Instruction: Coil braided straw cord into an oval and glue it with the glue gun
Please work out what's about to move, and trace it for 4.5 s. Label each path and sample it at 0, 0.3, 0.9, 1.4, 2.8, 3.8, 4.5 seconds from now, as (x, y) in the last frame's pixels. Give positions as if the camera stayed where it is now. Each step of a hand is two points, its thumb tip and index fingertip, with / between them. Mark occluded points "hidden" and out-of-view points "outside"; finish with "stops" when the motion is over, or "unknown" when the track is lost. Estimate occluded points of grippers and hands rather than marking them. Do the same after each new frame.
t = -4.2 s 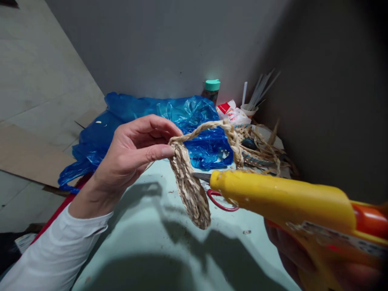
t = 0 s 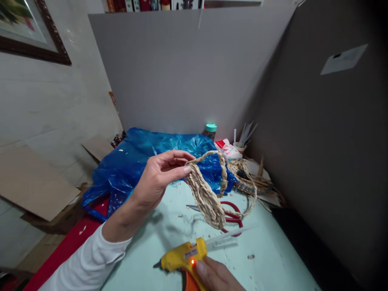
braided straw cord oval coil: (205, 196) (210, 210) (219, 220) (217, 219) (214, 207) (219, 205) (222, 205)
left hand: (194, 168)/(194, 161) (202, 178)/(204, 170) (211, 186)/(212, 181) (213, 187)/(214, 182) (211, 183)/(208, 179) (204, 196)/(220, 190) (210, 200)/(224, 183)

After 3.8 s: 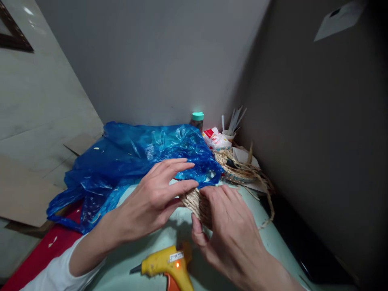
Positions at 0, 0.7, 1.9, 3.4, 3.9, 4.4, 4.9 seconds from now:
braided straw cord oval coil: (198, 204) (200, 204) (201, 207) (183, 176) (170, 162) (184, 170) (190, 188)
left hand: (181, 195)/(198, 187) (188, 199)/(202, 179) (199, 194)/(198, 189) (172, 165)/(170, 160) (155, 153)/(152, 132) (170, 167)/(167, 148) (177, 184)/(187, 163)
right hand: (200, 212)/(199, 206) (202, 209)/(202, 204) (210, 198)/(211, 206) (224, 179)/(223, 174) (203, 198)/(200, 186) (217, 191)/(216, 188) (220, 198)/(207, 184)

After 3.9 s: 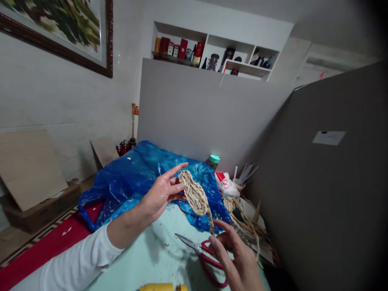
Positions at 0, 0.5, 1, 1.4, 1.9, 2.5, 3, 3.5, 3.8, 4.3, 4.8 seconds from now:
braided straw cord oval coil: (194, 193) (204, 204) (209, 222) (211, 238) (219, 265) (219, 278) (219, 264) (217, 246) (218, 266) (210, 267) (200, 237)
left hand: (188, 183)/(187, 165) (199, 199)/(196, 182) (201, 215)/(211, 200) (204, 221)/(214, 216) (210, 242)/(221, 239) (210, 252)/(219, 250) (213, 247)/(219, 239) (209, 234)/(212, 226) (212, 244)/(217, 244) (213, 239)/(210, 240) (201, 221)/(200, 221)
right hand: (214, 236)/(210, 224) (228, 234)/(225, 232) (231, 240)/(224, 223) (244, 245)/(237, 235) (252, 247)/(245, 250) (239, 229)/(234, 225) (239, 224)/(233, 217) (238, 248)/(230, 235) (237, 243)/(225, 234) (223, 212)/(216, 209) (215, 228)/(216, 203)

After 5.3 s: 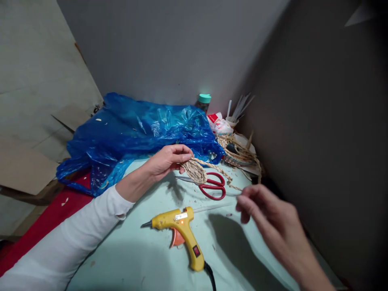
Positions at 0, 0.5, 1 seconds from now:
braided straw cord oval coil: (194, 171) (200, 185) (203, 189)
left hand: (195, 158)/(192, 158) (203, 168)/(198, 168) (208, 171)/(201, 172)
right hand: (240, 196)/(243, 205) (262, 153)/(253, 150) (229, 85)/(227, 85)

